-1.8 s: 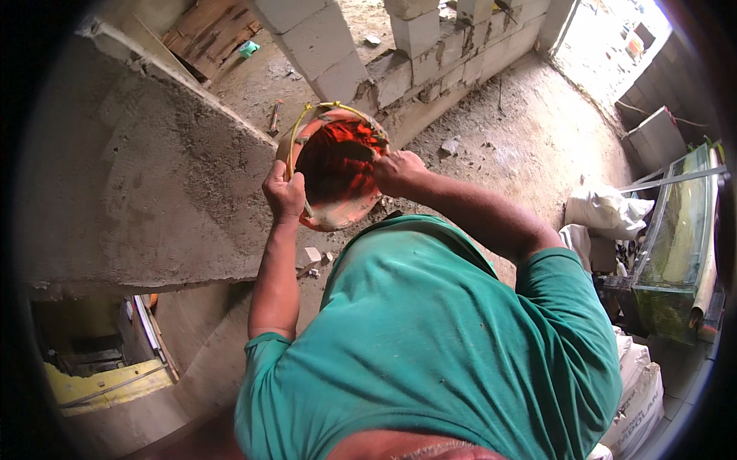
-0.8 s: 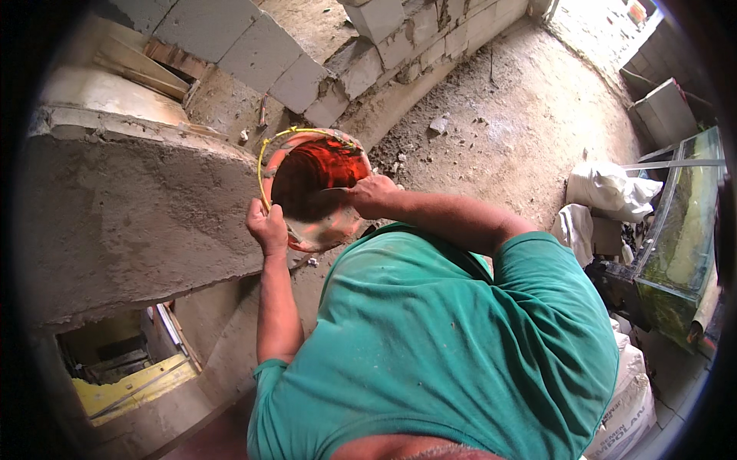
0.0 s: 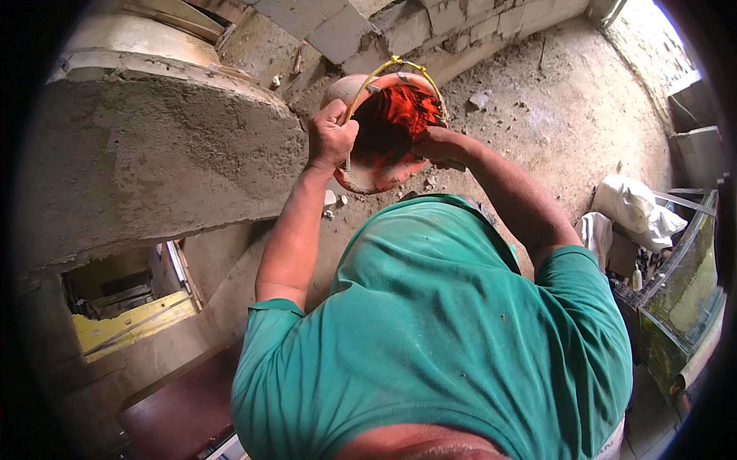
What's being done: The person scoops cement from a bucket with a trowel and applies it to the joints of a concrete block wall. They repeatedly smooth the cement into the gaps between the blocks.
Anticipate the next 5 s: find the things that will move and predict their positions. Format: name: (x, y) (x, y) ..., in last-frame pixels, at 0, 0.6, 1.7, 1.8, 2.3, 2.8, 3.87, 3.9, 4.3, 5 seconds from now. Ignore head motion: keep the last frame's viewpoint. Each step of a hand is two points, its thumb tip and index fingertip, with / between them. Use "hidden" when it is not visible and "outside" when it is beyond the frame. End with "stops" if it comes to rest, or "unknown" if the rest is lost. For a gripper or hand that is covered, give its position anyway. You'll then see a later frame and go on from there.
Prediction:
orange bucket with yellow handle: (386, 132) (383, 123) (372, 154) (366, 154) (370, 146) (368, 152) (361, 156) (374, 153) (414, 112) (452, 97)
trowel with wooden handle: (409, 145) (411, 137) (485, 124) (465, 103) (440, 98) (419, 80) (375, 91) (393, 90) (457, 120) (473, 108)
left hand: (349, 122)/(338, 125) (335, 125)/(326, 130) (342, 146)/(341, 144) (338, 146)/(340, 143) (341, 144)/(340, 141) (339, 148)/(341, 145) (349, 143)/(349, 139) (350, 143)/(349, 140) (380, 102)/(380, 97) (419, 72)/(417, 72)
right hand: (413, 151)/(412, 156) (443, 162)/(429, 155) (450, 122)/(457, 125) (432, 102)/(438, 103) (421, 106)/(426, 108) (415, 85)/(410, 85) (392, 99)/(392, 94) (392, 103)/(392, 98) (455, 153)/(456, 142) (473, 120)/(475, 118)

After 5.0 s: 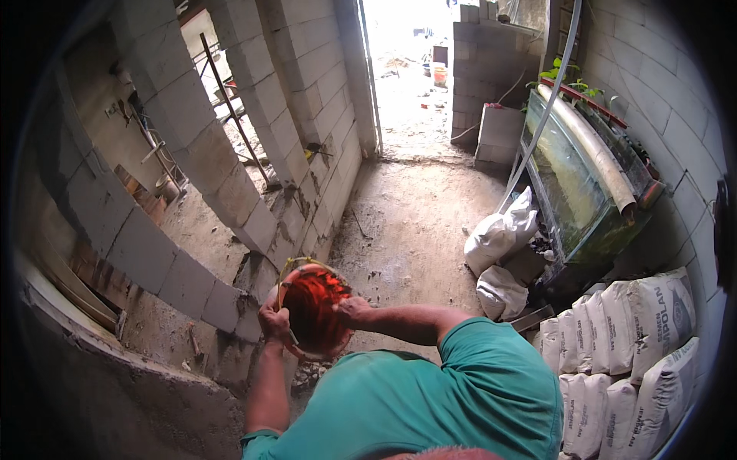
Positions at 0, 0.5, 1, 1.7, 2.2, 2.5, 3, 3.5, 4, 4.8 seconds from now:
orange bucket with yellow handle: (314, 310) (301, 314) (307, 318) (329, 321) (308, 319) (300, 345) (297, 371) (308, 340) (347, 250) (394, 128)
trowel with wooden handle: (334, 307) (322, 316) (321, 317) (341, 325) (332, 327) (359, 307) (357, 306) (313, 291) (376, 254) (408, 132)
left hand: (284, 309)/(283, 310) (268, 318)/(264, 319) (275, 324)/(270, 328) (306, 320)/(299, 323) (278, 332)/(275, 326) (281, 355)/(277, 352) (275, 379)/(272, 379) (292, 345)/(288, 345) (330, 255)/(327, 245) (400, 129)/(401, 127)
right hand: (340, 315)/(341, 312) (336, 332)/(334, 321) (333, 331)/(333, 319) (351, 339)/(353, 338) (351, 341)/(347, 343) (364, 332)/(364, 329) (337, 321)/(344, 319) (314, 313)/(320, 305) (384, 258)/(385, 263) (435, 155)/(441, 156)

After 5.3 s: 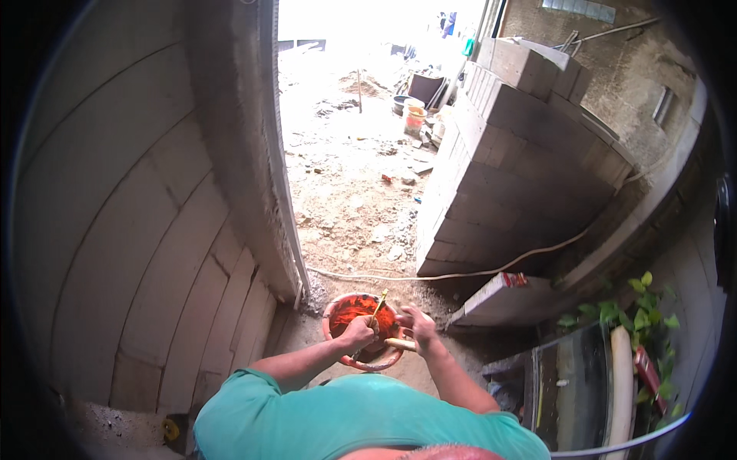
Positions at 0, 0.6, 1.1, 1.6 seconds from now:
orange bucket with yellow handle: (363, 331) (379, 207) (381, 174) (383, 182)
trowel with wooden handle: (387, 342) hidden hidden (394, 179)
left hand: (374, 333)/(375, 332) (361, 219)/(359, 215) (309, 206)/(307, 208) (295, 212)/(292, 217)
right hand: (411, 306)/(402, 308) (397, 192)/(398, 192) (390, 161)/(391, 162) (383, 182)/(385, 184)

